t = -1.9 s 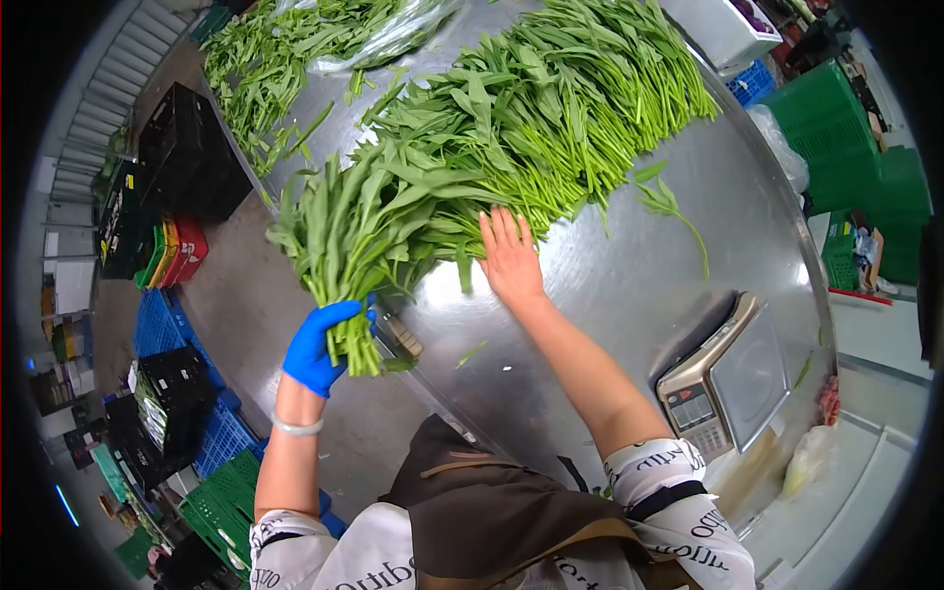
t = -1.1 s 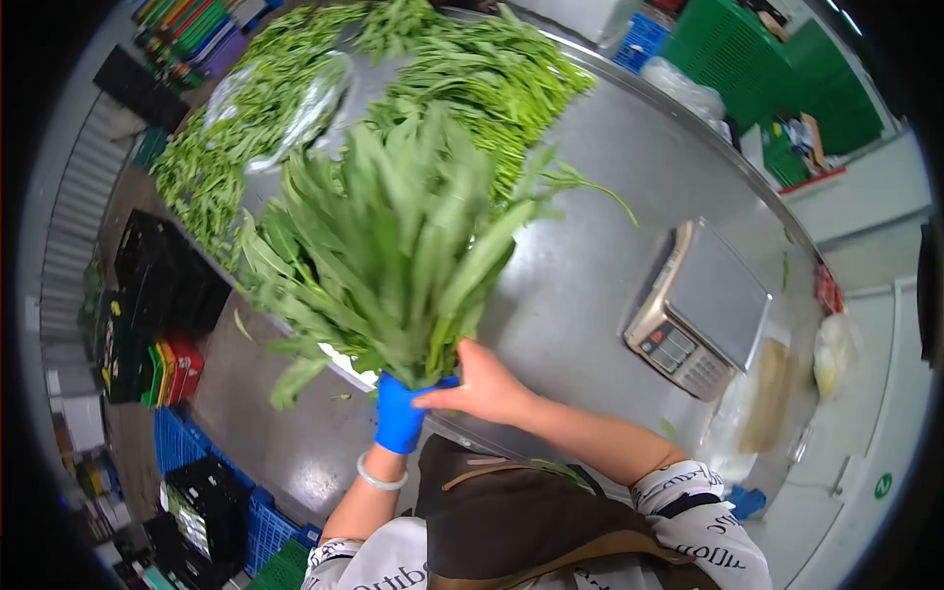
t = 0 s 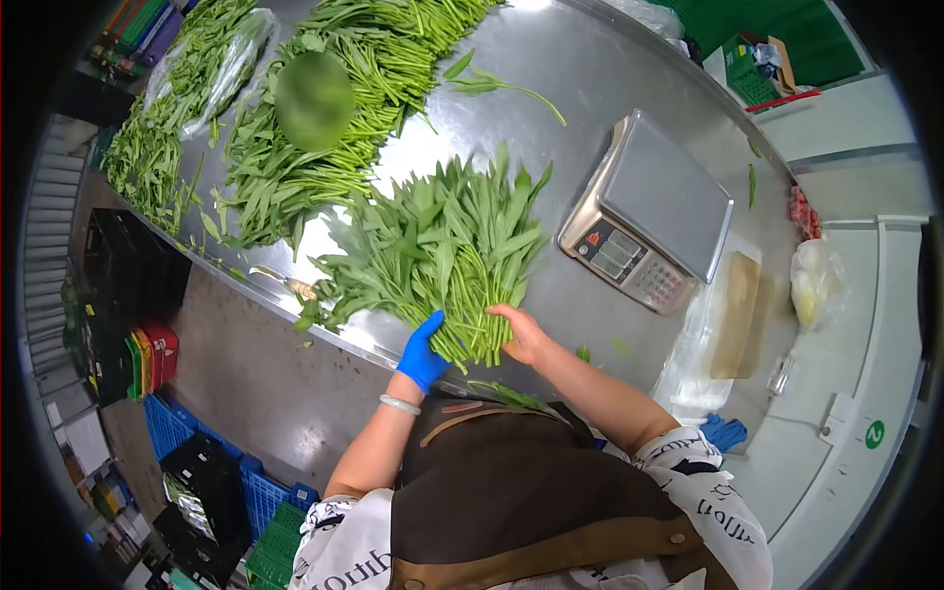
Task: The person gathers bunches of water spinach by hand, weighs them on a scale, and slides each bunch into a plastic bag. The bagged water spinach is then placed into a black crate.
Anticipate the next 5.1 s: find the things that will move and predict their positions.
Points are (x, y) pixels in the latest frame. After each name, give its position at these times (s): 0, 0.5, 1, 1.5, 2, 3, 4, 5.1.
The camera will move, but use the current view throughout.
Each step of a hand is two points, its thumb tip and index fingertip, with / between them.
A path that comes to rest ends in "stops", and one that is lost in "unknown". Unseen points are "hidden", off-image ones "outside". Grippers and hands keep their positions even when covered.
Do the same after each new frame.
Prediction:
bunch of water spinach: (443, 263) (450, 258) (703, 157) (675, 187) stops
large pile of water spinach: (302, 162) (302, 162) (302, 162) (302, 162) (302, 162) (302, 162) (323, 111) (402, 226)
left hand: (436, 313)/(455, 311) (467, 314)/(466, 296) (706, 242)/(695, 218) (676, 223)/(658, 201) (615, 236)/(615, 207) (383, 281)/(385, 275) (311, 137)/(315, 139) (429, 345)/(435, 339)
right hand: (490, 306)/(480, 306) (483, 315)/(479, 298) (709, 242)/(706, 223) (720, 262)/(722, 262) (718, 307)/(734, 302) (715, 347)/(719, 349) (356, 83)/(385, 66) (474, 246)/(492, 235)

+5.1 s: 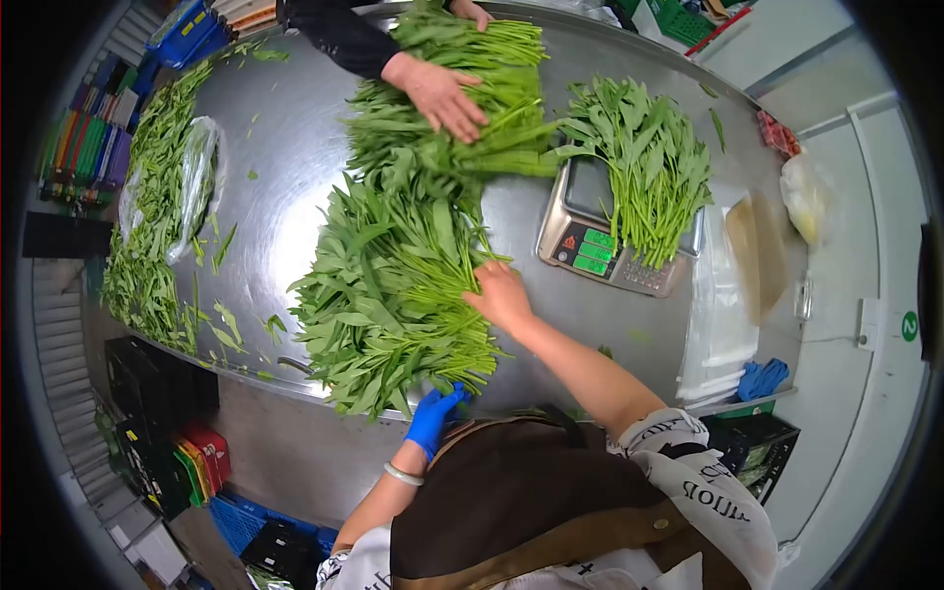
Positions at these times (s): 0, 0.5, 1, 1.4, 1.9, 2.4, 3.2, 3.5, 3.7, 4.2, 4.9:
handful of water spinach: hidden (453, 241) (700, 110) (685, 172) hidden hidden hidden hidden hidden hidden hidden
few stalks of water spinach: hidden hidden hidden hidden hidden (443, 246) (654, 144) (677, 157) hidden hidden hidden
tan translucent wrapping sheet: (755, 258) (755, 258) (755, 258) (755, 258) (755, 258) (755, 258) (755, 258) (755, 258) (755, 258) (755, 251) (703, 313)
left hand: (457, 394)/(462, 385) (485, 388)/(488, 376) (487, 369)/(490, 359) (515, 226)/(520, 187) (481, 195)/(513, 169) (455, 300)/(464, 286) (481, 321)/(494, 295) (501, 350)/(517, 324) (518, 365)/(535, 344) (607, 403)/(611, 372) (583, 168)/(578, 170)
right hand: (469, 293)/(483, 277) (494, 270)/(505, 260) (689, 197)/(695, 186) (661, 207)/(672, 192) (500, 273)/(503, 265) (476, 273)/(483, 265) (684, 214)/(674, 207) (683, 199)/(689, 200) (705, 246)/(717, 240) (745, 301)/(747, 301) (706, 244)/(695, 239)

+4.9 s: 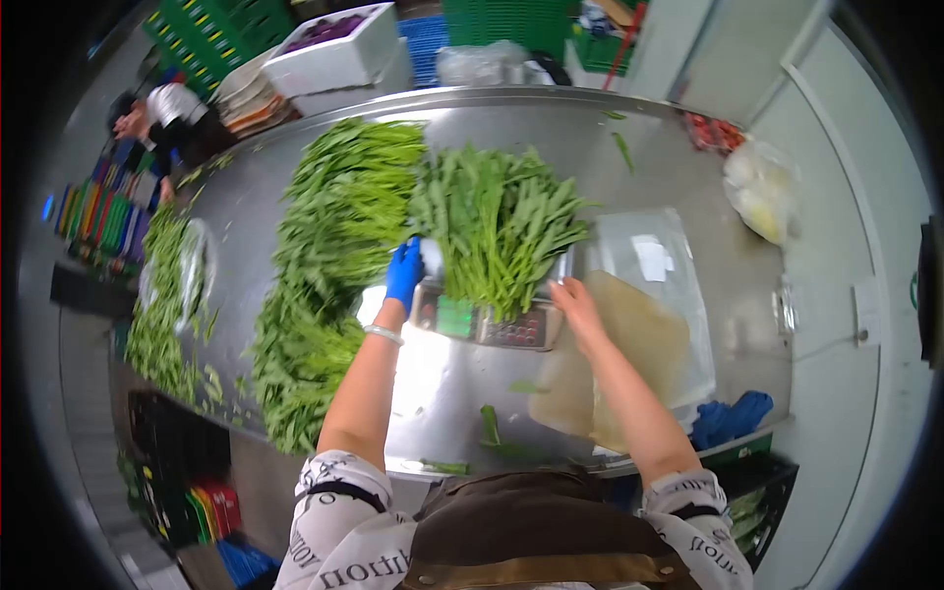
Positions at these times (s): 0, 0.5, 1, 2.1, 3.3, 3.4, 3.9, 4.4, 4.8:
bunch of water spinach: (494, 229) (557, 218) (614, 358) (616, 414) (677, 493) (667, 490) (659, 489) (641, 489) (635, 438)
tan translucent wrapping sheet: (617, 361) (617, 361) (617, 361) (601, 409) (684, 490) (677, 486) (668, 487) (648, 489) (637, 444)
clear plastic bag with label: (652, 302) (652, 302) (652, 302) (652, 302) (657, 324) (655, 325) (652, 327) (681, 352) (700, 387)
left hand: (413, 243)/(418, 245) (540, 246)/(534, 236) (587, 370)/(574, 357) (577, 436)/(594, 396) (664, 387)/(665, 385) (656, 391)/(656, 389) (646, 394)/(651, 392) (691, 414)/(693, 413) (697, 469)/(709, 461)
right hand: (552, 286)/(556, 282) (563, 273)/(585, 260) (633, 405)/(641, 400) (585, 434)/(591, 430) (702, 495)/(694, 474) (698, 492)/(684, 473) (690, 483)/(671, 475) (681, 459)/(663, 459) (676, 426)/(667, 412)

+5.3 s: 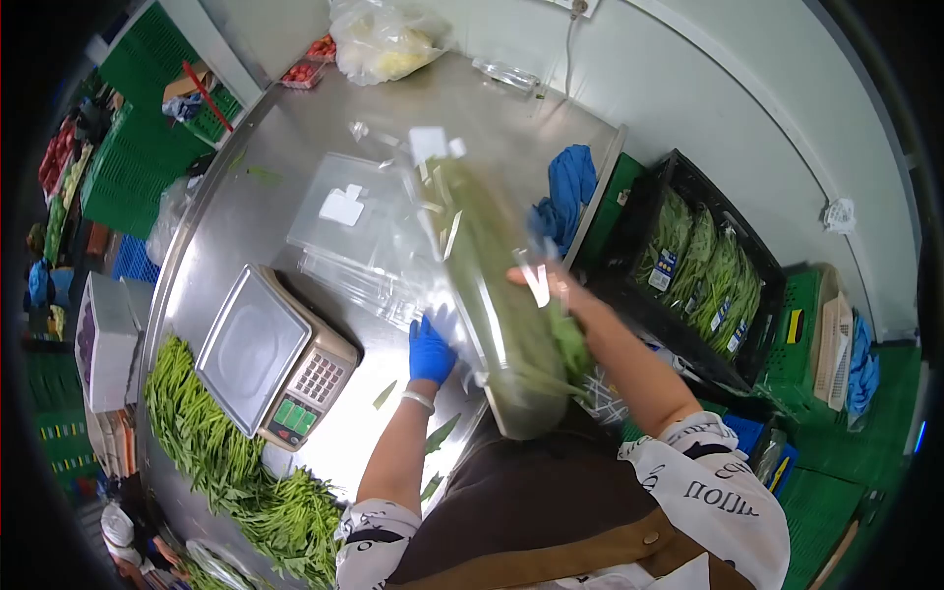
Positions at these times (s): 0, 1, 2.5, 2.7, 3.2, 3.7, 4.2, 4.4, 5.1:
bunch of water spinach: (499, 295) (492, 321) (427, 423) (420, 410) (421, 464) (393, 419) (470, 415) stops
tan translucent wrapping sheet: (499, 302) (488, 306) (468, 348) (473, 322) (433, 126) (296, 166) stops
clear plastic bag with label: (472, 265) (478, 275) (432, 438) (433, 430) (420, 481) (393, 431) (477, 419) stops
left hand: (457, 339)/(449, 316) (434, 342)/(451, 323) (382, 497)/(407, 497) (390, 499)/(419, 494) (378, 540)/(434, 551) (302, 534)/(339, 517) (507, 495)/(516, 482) stops
right hand: (505, 279)/(501, 271) (497, 300)/(492, 299) (433, 524)/(448, 518) (427, 538)/(435, 531) (681, 393)/(684, 394) (430, 419)/(422, 414) (580, 429)/(570, 429) (546, 491)/(540, 490) (544, 505)/(542, 501)

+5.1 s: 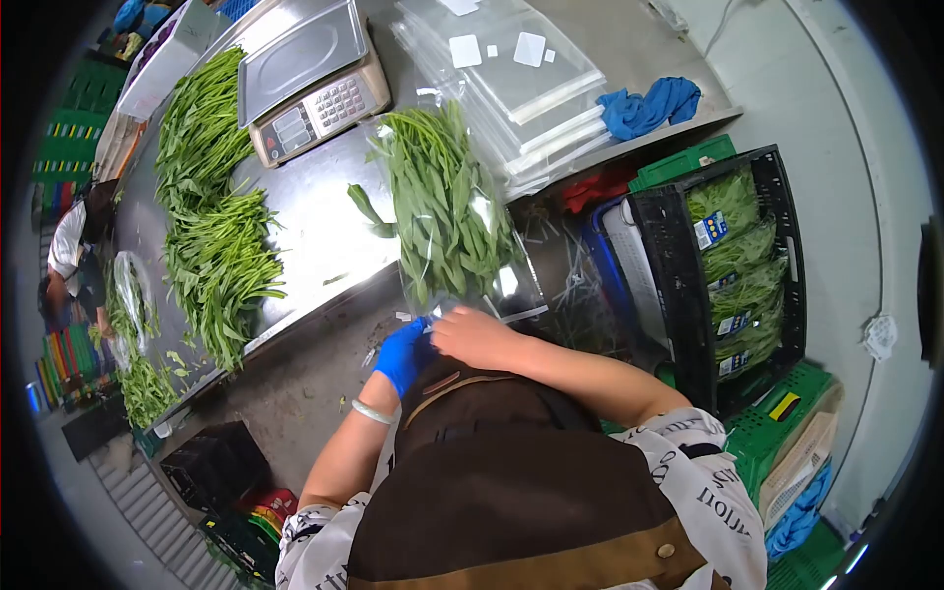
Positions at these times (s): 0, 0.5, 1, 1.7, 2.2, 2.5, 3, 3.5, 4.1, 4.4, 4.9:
bunch of water spinach: (443, 206) (442, 204) (438, 204) (434, 204) (411, 174) (435, 139) (678, 159) (724, 227) (729, 226) (720, 226) (761, 226)
clear plastic bag with label: (447, 214) (445, 209) (438, 204) (434, 204) (411, 174) (435, 138) (678, 159) (724, 227) (728, 226) (720, 226) (760, 226)
left hand: (420, 322)/(435, 319) (402, 322)/(405, 296) (382, 285)/(398, 287) (381, 263)/(390, 275) (336, 218)/(347, 208) (381, 181)/(394, 140) (671, 116)/(669, 86) (562, 164)/(566, 163) (437, 245)/(440, 239) (476, 218)/(475, 218) (520, 215)/(521, 213)
right hand: (449, 349)/(451, 343) (567, 298)/(561, 280) (518, 252)/(518, 259) (474, 263)/(497, 218) (470, 191)/(455, 161) (527, 96)/(526, 69) (679, 216)/(685, 201) (733, 248)/(742, 265) (752, 241)/(762, 263) (753, 238)/(754, 259) (786, 244)/(787, 242)

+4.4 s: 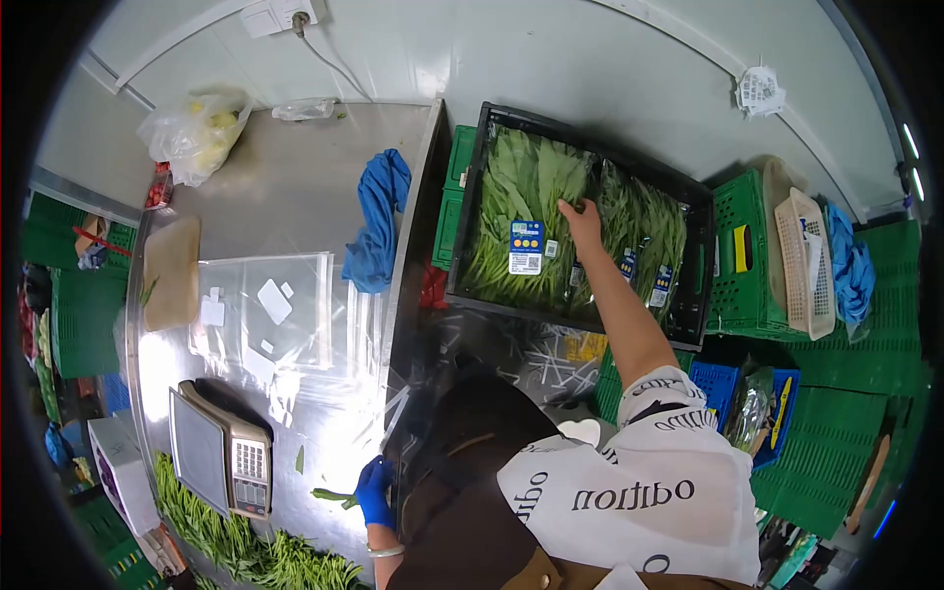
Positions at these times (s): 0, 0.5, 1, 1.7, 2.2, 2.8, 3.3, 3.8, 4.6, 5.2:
bunch of water spinach: (528, 218) (546, 199) (389, 292) (292, 387) (301, 416) (351, 488) (364, 475) (359, 424) (381, 429) (335, 423)
clear plastic bag with label: (528, 218) (546, 199) (389, 292) (291, 388) (298, 409) (353, 473) (370, 467) (366, 417) (393, 418) (345, 417)
left hand: (379, 466)/(380, 458) (391, 446)/(392, 437) (393, 411)/(364, 356) (330, 478)/(310, 434) (324, 497)/(302, 449) (322, 554)/(311, 514) (330, 535)/(330, 500) (325, 465)/(328, 437) (415, 360)/(418, 354) (415, 353)/(413, 326)
right hand: (559, 200)/(582, 200) (580, 192)/(582, 180) (438, 293)/(431, 258) (261, 330)/(263, 332) (210, 264)/(206, 255) (292, 429)/(310, 424) (365, 376)/(376, 376) (435, 380)/(429, 378) (445, 373)/(437, 369) (434, 341)/(429, 341)

